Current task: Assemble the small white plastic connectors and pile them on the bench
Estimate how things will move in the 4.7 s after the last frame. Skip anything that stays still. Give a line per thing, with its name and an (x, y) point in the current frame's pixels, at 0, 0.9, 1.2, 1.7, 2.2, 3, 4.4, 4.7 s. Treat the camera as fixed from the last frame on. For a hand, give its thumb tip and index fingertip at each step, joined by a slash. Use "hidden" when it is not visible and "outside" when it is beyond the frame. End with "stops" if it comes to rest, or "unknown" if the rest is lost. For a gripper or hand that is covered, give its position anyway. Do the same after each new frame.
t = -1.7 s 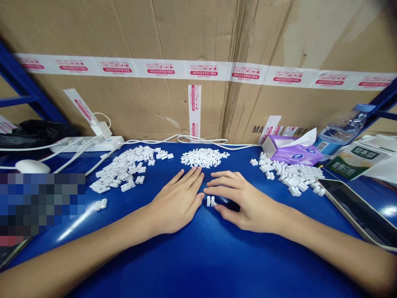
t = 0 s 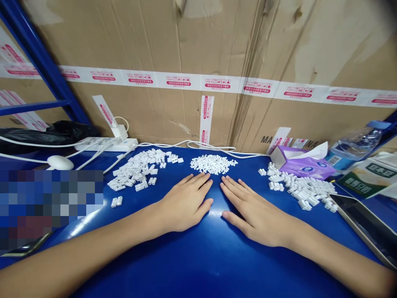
white plastic connector housing: hidden (160, 161) (166, 168) (177, 181) (195, 188) (219, 198) stops
left hand: (212, 201)/(214, 183) (164, 167)/(167, 164) (163, 166)/(167, 166) (178, 174)/(183, 170) (197, 191)/(199, 190) (215, 201)/(218, 191) stops

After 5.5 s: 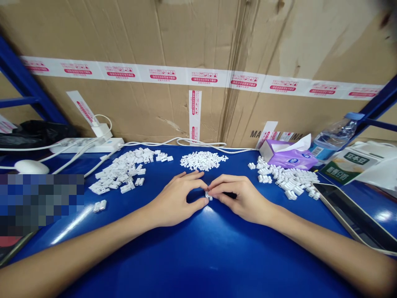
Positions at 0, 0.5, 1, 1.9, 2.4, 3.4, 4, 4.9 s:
left hand: (209, 199)/(211, 194) (209, 199)/(208, 195) (209, 200)/(208, 198) (208, 200)/(207, 196) (209, 200)/(208, 197) (190, 175)/(194, 173) (190, 175)/(195, 167) (189, 174)/(191, 178)
right hand: (214, 195)/(205, 199) (218, 195)/(206, 194) (222, 198)/(208, 202) (213, 202)/(209, 203) (214, 200)/(211, 200) (222, 192)/(216, 179) stops

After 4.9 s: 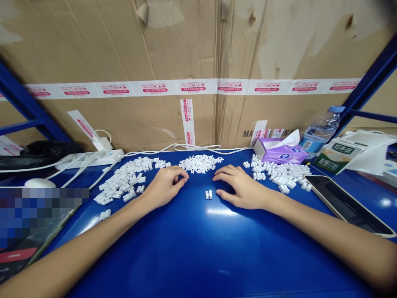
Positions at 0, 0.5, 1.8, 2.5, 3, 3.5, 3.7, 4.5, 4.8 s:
tiny white plastic insert: hidden (192, 181) (207, 195) (208, 194) (206, 196) hidden hidden hidden hidden
left hand: (186, 178)/(189, 182) (191, 183)/(196, 181) (203, 195)/(213, 198) (204, 196)/(212, 199) (204, 196)/(208, 198) (204, 197)/(207, 203) (204, 199)/(208, 203) (206, 196)/(210, 198) (206, 196)/(209, 195)
right hand: (218, 192)/(212, 182) (218, 192)/(212, 182) (211, 201)/(213, 196) (212, 201)/(217, 196) (212, 201)/(217, 196) (212, 201)/(217, 196) (212, 201)/(217, 196) stops

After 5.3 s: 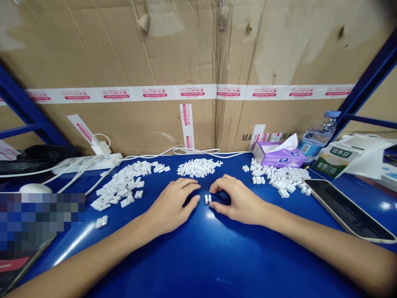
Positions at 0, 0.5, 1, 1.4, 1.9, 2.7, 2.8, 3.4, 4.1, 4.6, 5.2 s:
white plastic connector housing: hidden hidden hidden hidden hidden hidden hidden hidden hidden (155, 182) (208, 210)
left hand: (198, 195)/(203, 188) (200, 202)/(202, 185) (201, 204)/(203, 185) (201, 204)/(203, 184) (201, 204)/(203, 185) (202, 204)/(203, 185) (201, 204)/(203, 185) (201, 204)/(202, 185) (136, 180)/(143, 178) (151, 182)/(155, 183) (204, 206)/(211, 196)
right hand: (212, 203)/(211, 196) (210, 209)/(209, 183) (210, 209)/(209, 182) (212, 209)/(198, 186) (239, 189)/(237, 192) (216, 202)/(211, 179) (210, 219)/(205, 184) stops

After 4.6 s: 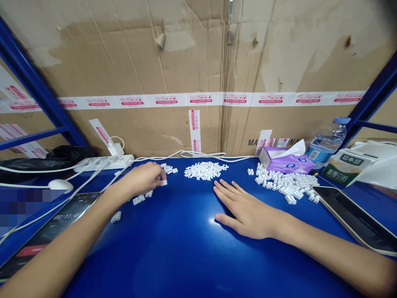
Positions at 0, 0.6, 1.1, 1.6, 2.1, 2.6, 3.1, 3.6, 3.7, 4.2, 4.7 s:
white plastic connector housing: (164, 182) (214, 211) (213, 206) stops
left hand: (161, 182)/(164, 183) (210, 207)/(217, 198) (210, 207)/(213, 205) (211, 207)/(211, 205) (210, 207)/(211, 205) (212, 206)/(211, 205) stops
right hand: (216, 220)/(212, 188) (216, 220)/(212, 188) (215, 220)/(211, 189) (216, 220)/(212, 189) (216, 221)/(212, 189) (225, 183)/(218, 174) (225, 180)/(221, 179) (229, 179)/(225, 179) (232, 179)/(226, 177) (233, 194)/(226, 199) (215, 201)/(214, 206)

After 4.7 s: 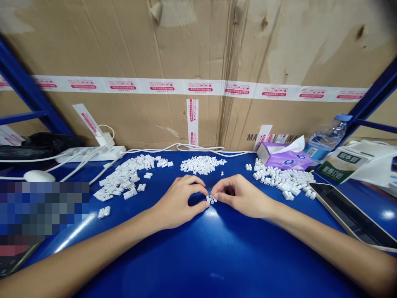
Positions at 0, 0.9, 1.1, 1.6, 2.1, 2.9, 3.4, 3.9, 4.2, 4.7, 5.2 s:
tiny white plastic insert: (222, 173) (222, 173) (222, 173) (222, 173) (222, 173) (222, 173) (217, 175) (203, 187) (204, 188) (202, 188) (206, 195)
left hand: (209, 201)/(212, 199) (209, 203)/(211, 201) (208, 203)/(211, 201) (208, 203)/(210, 201) (209, 203)/(211, 199) (199, 192)/(201, 178) (194, 183)/(198, 179) (200, 187)/(205, 187) (202, 189)/(205, 192) (201, 190)/(206, 190) (207, 196)/(211, 196)
right hand: (213, 197)/(211, 201) (213, 197)/(209, 199) (211, 197)/(210, 196) (213, 201)/(211, 203) (219, 200)/(215, 186) (226, 180)/(220, 168) (226, 179)/(218, 176) (221, 192)/(204, 191) (221, 194)/(208, 185) (212, 203)/(207, 196) (212, 202)/(207, 197)

